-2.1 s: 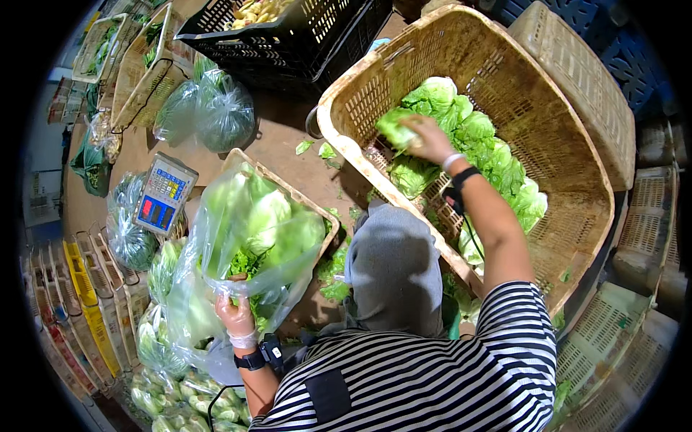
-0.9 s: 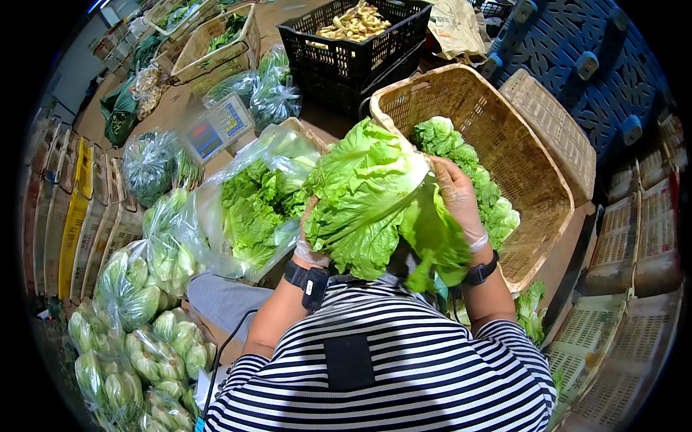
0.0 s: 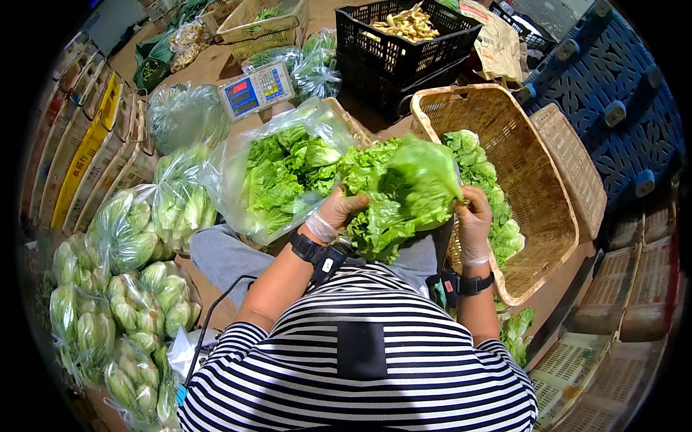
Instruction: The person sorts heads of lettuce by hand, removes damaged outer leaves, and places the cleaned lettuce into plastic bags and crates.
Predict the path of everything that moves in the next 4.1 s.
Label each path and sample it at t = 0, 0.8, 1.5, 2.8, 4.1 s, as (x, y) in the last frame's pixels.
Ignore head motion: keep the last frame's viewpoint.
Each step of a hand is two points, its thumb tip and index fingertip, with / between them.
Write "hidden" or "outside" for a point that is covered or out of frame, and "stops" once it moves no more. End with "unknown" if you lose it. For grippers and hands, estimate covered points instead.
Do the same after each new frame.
large green lettuce head: (402, 194) (403, 187) (349, 149) (351, 130) (325, 173)
left hand: (366, 198)/(371, 173) (350, 195)/(356, 166) (315, 170)/(351, 161) (275, 180)/(308, 157) (323, 225)/(335, 187)
right hand: (452, 200)/(457, 190) (489, 202)/(465, 188) (406, 209)/(405, 184) (410, 168)/(413, 154) (371, 149)/(368, 137)

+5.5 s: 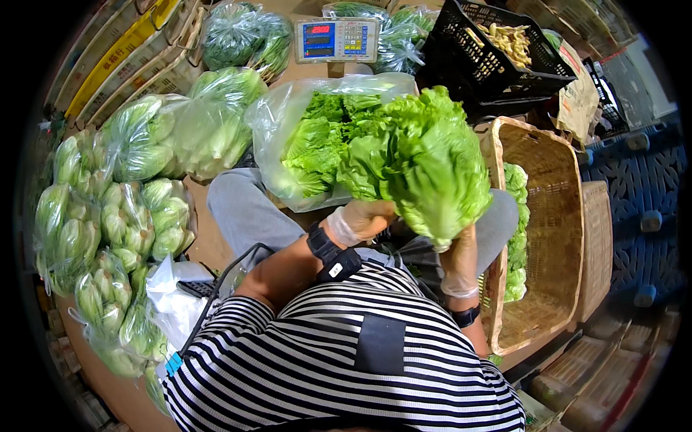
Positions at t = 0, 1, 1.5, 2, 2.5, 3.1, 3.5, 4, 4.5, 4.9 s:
large green lettuce head: (424, 162) (371, 125) (404, 110) (404, 110) hidden hidden hidden hidden hidden hidden
loose-leafed green lettuce head: hidden hidden hidden hidden (524, 196) (469, 203) (497, 213) (528, 184) (445, 139) (439, 136)
open clear plastic bag of lettuce: (322, 138) (351, 129) (360, 131) (363, 119) (390, 129) (330, 138) (352, 136) (333, 129) stops
left hand: (381, 188)/(406, 173) (351, 144)/(348, 160) (372, 167)/(356, 142) (385, 151)/(395, 128) (346, 44)/(332, 16) (321, 156)/(317, 158) (360, 164)/(351, 169) (490, 178)/(500, 197) (425, 150)/(449, 141) (419, 158)/(434, 137)
right hand: (470, 220)/(460, 197) (453, 106)/(426, 99) (452, 110)/(433, 105) (413, 146)/(400, 132) (431, 138)/(428, 122) (455, 211)/(450, 196) (520, 212)/(523, 209) (523, 226)/(574, 216) (453, 208)/(481, 189) (463, 200)/(488, 180)

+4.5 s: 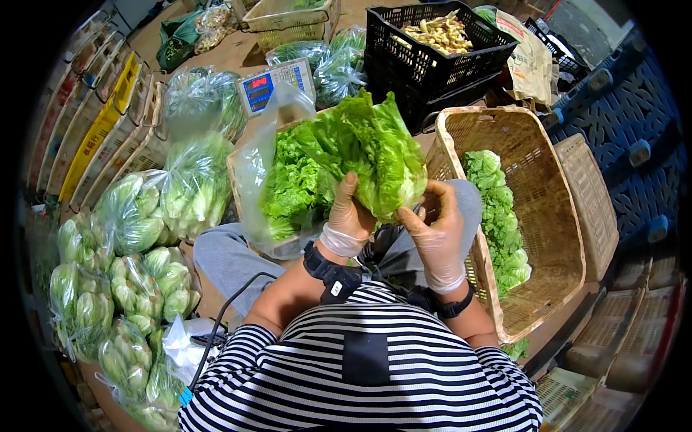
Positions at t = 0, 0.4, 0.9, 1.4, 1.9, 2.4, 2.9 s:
loose-leafed green lettuce head: (372, 153) (365, 152) (365, 157) (357, 174) (468, 198) outside hidden
left hand: (346, 171)/(378, 153) (346, 179)/(361, 155) (341, 180)/(361, 158) (305, 187)/(349, 161) (410, 222)/(432, 189) (448, 174)/(457, 175) (327, 158)/(336, 153)
right hand: (395, 215)/(420, 188) (405, 204)/(421, 178) (417, 190)/(413, 181) (423, 190)/(403, 171) (520, 268)/(504, 240) (557, 425)/(580, 403) (461, 287)/(458, 263)

